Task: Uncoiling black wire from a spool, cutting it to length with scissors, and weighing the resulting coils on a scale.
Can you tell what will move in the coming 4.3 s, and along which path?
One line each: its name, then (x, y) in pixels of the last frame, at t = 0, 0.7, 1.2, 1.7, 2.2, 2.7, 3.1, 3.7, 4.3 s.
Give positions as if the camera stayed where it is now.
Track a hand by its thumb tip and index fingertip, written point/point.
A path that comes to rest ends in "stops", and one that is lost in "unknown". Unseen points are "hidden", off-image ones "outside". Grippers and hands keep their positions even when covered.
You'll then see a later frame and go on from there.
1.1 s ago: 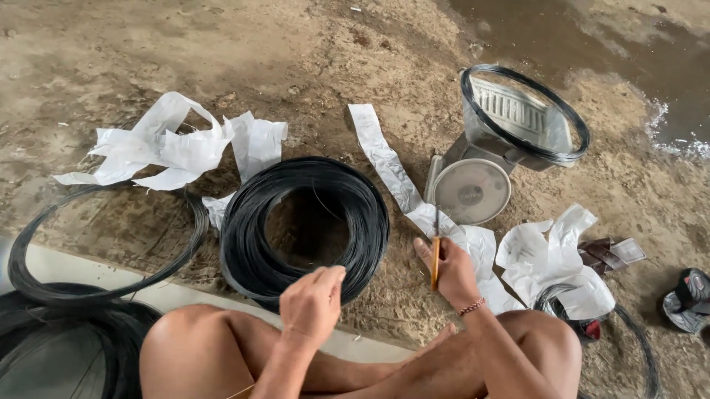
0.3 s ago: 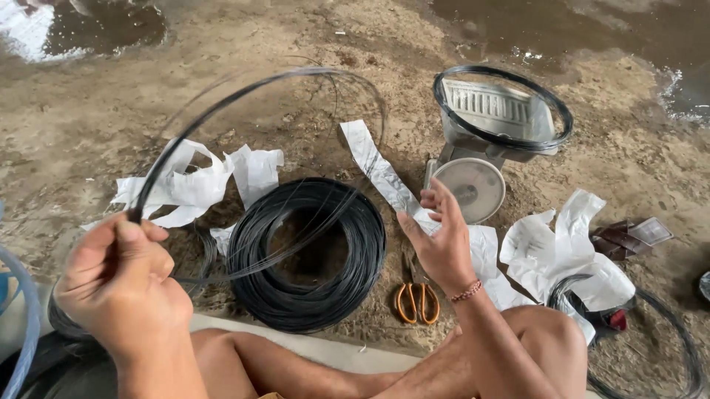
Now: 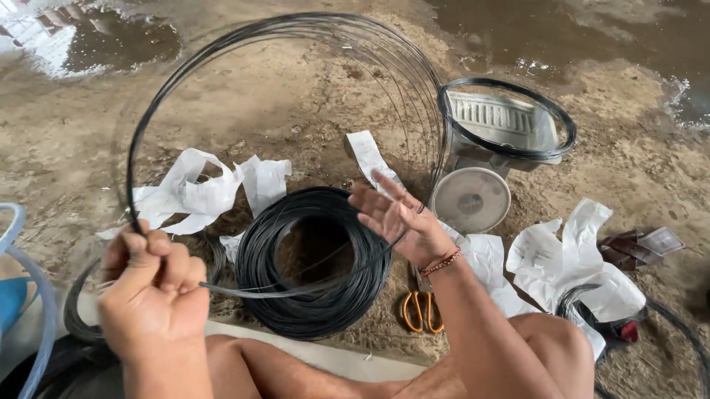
thin black wire loop: (286, 155) (515, 108) (500, 121) hidden hidden hidden hidden hidden hidden
medium black wire coil: (507, 119) (507, 119) (507, 119) (507, 119) (509, 116) (494, 122) (491, 125) (503, 119) (525, 67)
left hand: (147, 234)/(143, 235) (429, 115)/(434, 118) (430, 108)/(432, 116) (442, 84)/(428, 95) (467, 87)/(453, 87) (528, 177)/(507, 151) (501, 173)/(496, 164) (518, 163)/(498, 155) (535, 67)/(504, 83)
right hand: (396, 208)/(376, 174) (606, 124)/(600, 121) (575, 133)/(581, 127) (621, 103)/(619, 115) (603, 176)/(595, 173) (572, 183)/(569, 179) (574, 184)/(569, 180) (567, 183)/(564, 180) (546, 190)/(555, 185)

